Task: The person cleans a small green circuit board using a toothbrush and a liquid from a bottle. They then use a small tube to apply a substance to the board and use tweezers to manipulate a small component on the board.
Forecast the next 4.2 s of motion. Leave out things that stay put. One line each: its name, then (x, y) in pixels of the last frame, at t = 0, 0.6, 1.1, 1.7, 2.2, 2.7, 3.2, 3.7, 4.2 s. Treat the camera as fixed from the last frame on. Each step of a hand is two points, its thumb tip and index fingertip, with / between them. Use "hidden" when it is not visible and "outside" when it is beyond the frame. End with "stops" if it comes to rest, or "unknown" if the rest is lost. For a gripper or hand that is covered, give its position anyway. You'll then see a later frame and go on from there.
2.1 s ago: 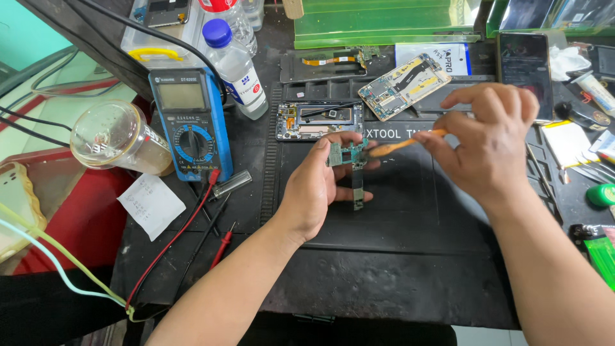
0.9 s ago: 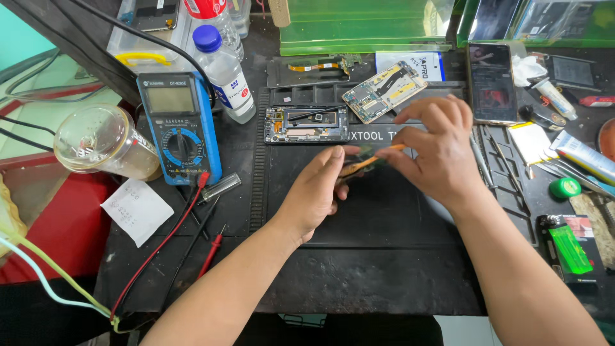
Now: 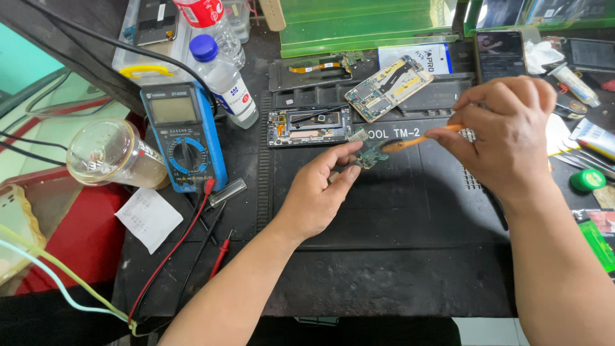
small green circuit board: (365, 156) (397, 221) (378, 203) (374, 206) (379, 203) (374, 198) stops
orange toothbrush: (425, 137) (428, 118) (407, 135) (407, 136) (400, 136) (413, 129) stops
small yellowish flux syringe tube: (575, 85) (575, 85) (575, 85) (575, 85) (575, 85) (575, 85) (575, 85) (591, 59) (400, 137)
left hand: (356, 170)/(362, 145) (380, 229)/(399, 216) (384, 219)/(363, 201) (371, 213)/(364, 186) (364, 210)/(370, 190) outside outside outside/(337, 303) (384, 162)/(408, 130)
right hand: (425, 134)/(452, 128) (445, 130)/(466, 143) (407, 165)/(402, 152) (429, 137)/(429, 139) (417, 142)/(440, 148) (367, 193)/(375, 188) (481, 99)/(495, 82) (604, 73)/outside (460, 154)/(488, 129)

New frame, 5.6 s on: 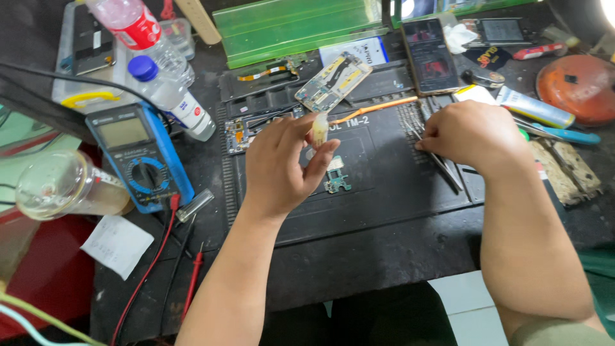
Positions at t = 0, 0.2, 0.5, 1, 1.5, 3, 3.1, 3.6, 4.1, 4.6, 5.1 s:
small yellowish flux syringe tube: (319, 130) (307, 129) (292, 120) (289, 122) (294, 123) (281, 126) (285, 125) (287, 125) (304, 143) (310, 146) (311, 146)
slim metal tweezers: (440, 163) (423, 146) (358, 113) (381, 105) (368, 115) (393, 104) (392, 105) (353, 123) (363, 136) (356, 135) hidden
left hand: (335, 143)/(320, 123) (322, 136)/(316, 123) (310, 130)/(304, 131) (289, 115)/(298, 118) (296, 120)/(300, 118) (290, 119)/(298, 119) (296, 120)/(302, 120) (305, 127)/(316, 120) (340, 134)/(309, 163) stops
right hand: (421, 144)/(434, 149) (417, 124)/(426, 130) (365, 124)/(374, 80) (389, 105)/(401, 95) (372, 116)/(383, 112) (407, 96)/(409, 93) (412, 93)/(416, 90) (366, 125)/(353, 119) (359, 135)/(352, 124) stops

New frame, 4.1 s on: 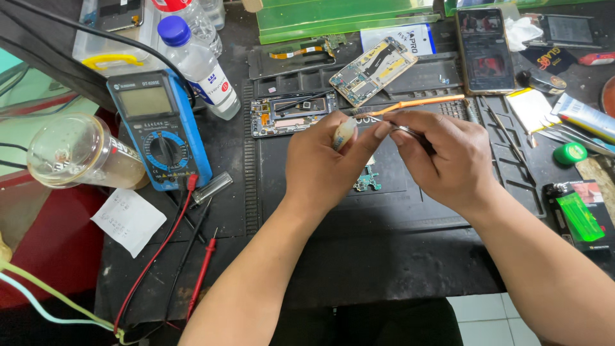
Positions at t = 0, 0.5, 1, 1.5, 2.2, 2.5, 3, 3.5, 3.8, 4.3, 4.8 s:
small yellowish flux syringe tube: (344, 134) (351, 138) (353, 138) (352, 138) (351, 139) (353, 138) (344, 135) (329, 116) (341, 122) (462, 106) (453, 108)
slim metal tweezers: (411, 133) (405, 131) hidden hidden hidden hidden (398, 136) (421, 125) (439, 112) (492, 85) (494, 87)
left hand: (381, 127)/(341, 156) (383, 130)/(340, 159) (385, 131)/(342, 159) (386, 133)/(342, 159) (385, 134)/(341, 159) (388, 135)/(343, 159) (397, 147)/(341, 156) (335, 122)/(344, 105) (345, 130)/(349, 101) (456, 116)/(454, 106) (415, 126)/(404, 110)
right hand: (400, 131)/(394, 117) (398, 130)/(392, 120) (397, 133)/(392, 121) (400, 135)/(392, 125) (398, 137)/(393, 126) (400, 136)/(392, 128) (404, 139)/(397, 127) (425, 127)/(423, 116) (447, 113)/(444, 103) (506, 91)/(496, 76) (506, 91)/(497, 78)

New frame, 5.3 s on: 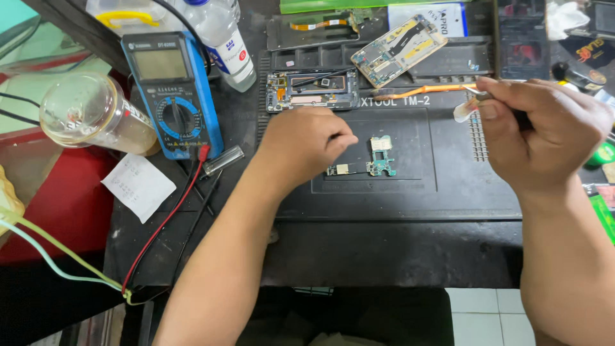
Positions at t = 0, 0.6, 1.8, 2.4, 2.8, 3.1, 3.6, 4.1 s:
small green circuit board: (373, 164) (376, 152) (374, 118) (375, 103) (367, 94) (359, 92) (350, 111) (347, 106)
slim metal tweezers: (482, 94) (482, 94) (461, 102) (445, 107) (452, 104) (456, 104) (446, 107) (431, 112)
left hand: (350, 136)/(346, 149) (365, 166)/(366, 150) (369, 137)/(372, 117) (375, 127)/(374, 116) (355, 106)/(346, 103) (349, 99)/(343, 85) (339, 96)/(337, 67) (332, 87)/(337, 94)
right hand: (491, 97)/(487, 83) (490, 99)/(488, 83) (468, 102)/(465, 93) (454, 106)/(449, 99) (462, 103)/(458, 95) (464, 103)/(461, 95) (458, 108)/(456, 102) (444, 111)/(439, 106)

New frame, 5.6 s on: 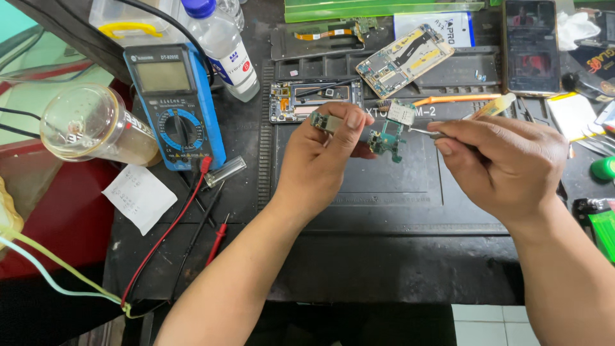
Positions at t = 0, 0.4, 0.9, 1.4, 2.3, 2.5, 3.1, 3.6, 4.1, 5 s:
small green circuit board: (379, 135) (370, 134) (379, 126) (368, 119) (370, 112) (367, 103) (372, 135) (359, 160) stops
slim metal tweezers: (434, 135) (464, 120) (451, 134) (429, 151) (434, 144) (448, 137) (434, 136) (418, 179) (408, 185) (402, 185)
left hand: (357, 117)/(365, 128) (387, 151)/(371, 128) (355, 112)/(364, 110) (341, 106)/(350, 104) (329, 101)/(342, 106) (355, 122)/(342, 97) (365, 140)/(365, 127) (351, 183)/(351, 168) (349, 187)/(344, 171) (343, 182)/(339, 172)
right hand: (442, 137)/(437, 130) (475, 122)/(466, 113) (462, 137)/(452, 126) (436, 155)/(431, 145) (445, 148)/(440, 141) (468, 138)/(454, 133) (452, 135)/(446, 136) (424, 184)/(418, 172) (419, 190)/(418, 185) (416, 186)/(415, 186)

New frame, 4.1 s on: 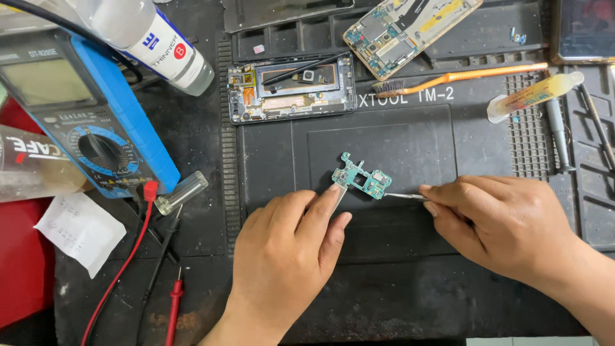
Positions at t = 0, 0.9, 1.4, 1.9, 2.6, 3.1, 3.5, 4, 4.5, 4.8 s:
small green circuit board: (354, 179) (353, 180) (351, 181) (352, 180) (351, 183) (352, 181) (352, 182) (363, 191) (366, 195) (369, 197)
slim metal tweezers: (419, 197) (412, 198) (412, 201) (431, 180) (420, 197) (416, 192) (414, 171) (425, 158) (434, 168) (434, 170)
left hand: (341, 216)/(334, 192) (334, 206)/(328, 192) (333, 205)/(327, 193) (334, 210)/(329, 194) (331, 208)/(327, 202) (335, 207)/(329, 202) (333, 207)/(327, 204) (333, 205)/(337, 204) (336, 210)/(343, 206) (329, 212)/(340, 205)
right hand: (435, 205)/(432, 197) (431, 200)/(428, 200) (427, 209)/(424, 199) (450, 192)/(458, 186) (428, 195)/(448, 204) (423, 195)/(439, 196) (422, 176)/(443, 178) (432, 163)/(453, 164) (439, 176)/(454, 173) (443, 177)/(457, 174)

